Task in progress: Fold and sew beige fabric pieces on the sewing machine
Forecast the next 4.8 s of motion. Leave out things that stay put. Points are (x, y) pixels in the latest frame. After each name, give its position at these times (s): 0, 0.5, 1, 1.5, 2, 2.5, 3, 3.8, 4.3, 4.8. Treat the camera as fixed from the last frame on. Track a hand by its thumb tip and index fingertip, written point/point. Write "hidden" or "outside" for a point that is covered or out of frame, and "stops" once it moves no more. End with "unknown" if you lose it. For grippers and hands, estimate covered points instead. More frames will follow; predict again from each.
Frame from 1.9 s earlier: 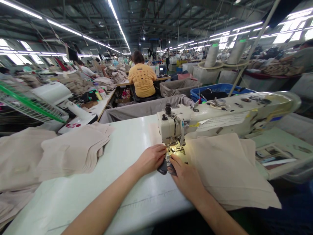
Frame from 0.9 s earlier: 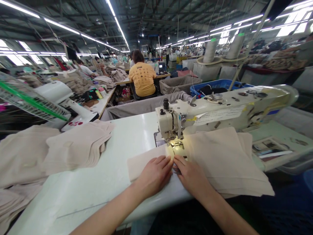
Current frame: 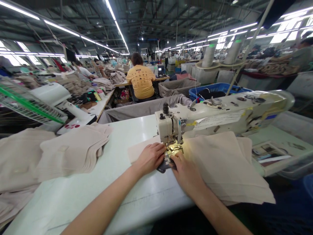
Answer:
folded beige fabric piece: (144, 149) (142, 150) (143, 169) (149, 168) (146, 164) (146, 163) (146, 162) (148, 160) (146, 146) (145, 144)
small dark thread snips: (172, 164) (171, 170) (176, 166) (178, 185) (177, 180) (176, 176) (176, 174) (177, 178) (171, 163) (173, 171)
left hand: (165, 155)/(169, 150) (164, 155)/(168, 148) (163, 178)/(167, 167) (140, 164)/(136, 165) (171, 169)/(173, 159) (170, 166)/(172, 156) (170, 164)/(172, 154) (171, 175)/(174, 173) (168, 157)/(168, 159) (166, 156)/(170, 151)
right hand: (173, 165)/(171, 161) (172, 169)/(169, 164) (178, 168)/(173, 161) (182, 184)/(170, 174) (182, 181)/(170, 171) (181, 176)/(171, 170) (180, 172)/(171, 169) (183, 177)/(172, 167) (174, 161)/(168, 158) (177, 170)/(169, 162)

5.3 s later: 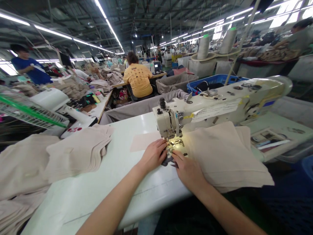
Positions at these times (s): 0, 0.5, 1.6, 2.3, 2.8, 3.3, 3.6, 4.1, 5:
folded beige fabric piece: (146, 141) (153, 144) (143, 142) (174, 186) (171, 178) (173, 176) (171, 172) (167, 157) (166, 155)
small dark thread snips: (174, 164) (175, 163) (176, 167) (177, 167) (175, 165) (175, 164) (180, 175) (173, 158) (182, 170)
left hand: (167, 151)/(171, 145) (168, 156)/(170, 150) (163, 144)/(165, 143) (165, 160)/(166, 157) (168, 156)/(171, 149) (168, 155)/(171, 149) (174, 174)/(177, 170) (168, 157)/(170, 156) (168, 159)/(171, 152)
right hand: (178, 162)/(171, 155) (178, 162)/(171, 156) (180, 165)/(171, 159) (176, 166)/(172, 160) (174, 164)/(172, 160) (175, 164)/(172, 159) (182, 175)/(174, 165) (175, 159)/(170, 155) (186, 170)/(178, 166)

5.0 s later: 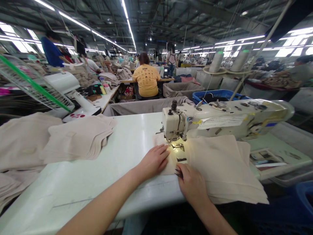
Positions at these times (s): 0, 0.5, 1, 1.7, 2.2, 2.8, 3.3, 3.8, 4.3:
folded beige fabric piece: (166, 155) (160, 158) (151, 135) hidden hidden hidden hidden hidden hidden
beige fabric piece: (221, 167) (221, 167) (221, 167) (221, 167) (221, 167) (219, 162) (200, 166) (159, 171) (158, 163)
small dark thread snips: (179, 173) (179, 173) (179, 173) (211, 181) (212, 183) (218, 178) (183, 198) (185, 193) (185, 171)
left hand: (167, 160)/(171, 153) (163, 167)/(166, 157) (153, 153)/(157, 146) (159, 153)/(163, 145) (159, 153)/(162, 145) (160, 152)/(163, 145) (176, 180)/(188, 177) (137, 176)/(145, 174) (142, 167)/(138, 175)
right hand: (183, 174)/(176, 169) (182, 174)/(176, 169) (181, 174)/(175, 169) (206, 179)/(201, 171) (210, 181)/(202, 175) (213, 177)/(207, 178) (184, 191)/(178, 190) (178, 192)/(172, 188) (175, 166)/(181, 166)

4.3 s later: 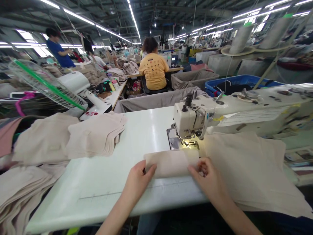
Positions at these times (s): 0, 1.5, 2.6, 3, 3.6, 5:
beige fabric piece: (172, 163) (167, 164) (167, 161) (167, 161) (171, 158) (178, 144)
small dark thread snips: (201, 172) (199, 170) (198, 166) (197, 165) (191, 169) (186, 165)
left hand: (154, 165)/(151, 172) (148, 167)/(154, 162) (149, 163)/(153, 163) (149, 162)/(153, 163) (152, 154)/(155, 154) (177, 136)/(180, 132)
right hand: (190, 166)/(196, 165) (188, 166)/(189, 166) (188, 162)/(187, 163) (188, 161)/(187, 163) (191, 168)/(188, 164) (185, 164)/(183, 160)

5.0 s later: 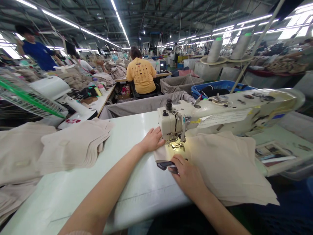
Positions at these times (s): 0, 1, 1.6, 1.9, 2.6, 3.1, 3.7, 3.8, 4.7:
beige fabric piece: (164, 149) (157, 136) (156, 133) (156, 132) (155, 132) (154, 129) (147, 136) (138, 151) (145, 164)
small dark thread snips: (173, 169) (171, 160) (174, 166) (173, 166) (173, 165) (173, 165) (173, 164) (174, 164) (177, 169)
left hand: (165, 140)/(168, 136) (167, 155)/(171, 155) (166, 153)/(172, 149) (166, 152)/(171, 149) (165, 152)/(170, 147) (165, 151)/(169, 146) (164, 150)/(166, 145) (161, 152)/(165, 151) (169, 158)/(173, 154)
right hand: (172, 168)/(170, 164) (172, 161)/(167, 153) (174, 165)/(170, 157) (174, 165)/(169, 158) (174, 166)/(169, 158) (174, 165)/(169, 158) (173, 165)/(169, 158) (174, 165)/(170, 159) (178, 169)/(172, 163)

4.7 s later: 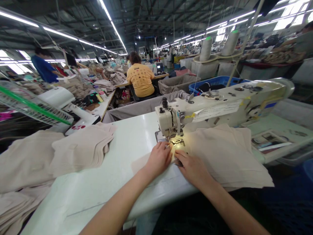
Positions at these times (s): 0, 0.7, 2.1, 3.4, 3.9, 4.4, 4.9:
beige fabric piece: (148, 161) (150, 158) (147, 144) (157, 172) (159, 163) (149, 155) (149, 155)
small dark thread snips: (178, 163) (178, 162) (175, 163) (186, 158) (181, 174) (178, 163) (178, 162)
left hand: (170, 154)/(173, 149) (171, 156)/(173, 152) (167, 148)/(170, 144) (152, 156)/(154, 154) (154, 158)/(155, 158) (172, 155)/(173, 148) (172, 155)/(173, 147)
right hand: (179, 162)/(174, 158) (179, 163)/(173, 157) (175, 161)/(171, 154) (184, 157)/(177, 150) (188, 175)/(175, 170) (184, 163)/(172, 158) (183, 161)/(172, 158)

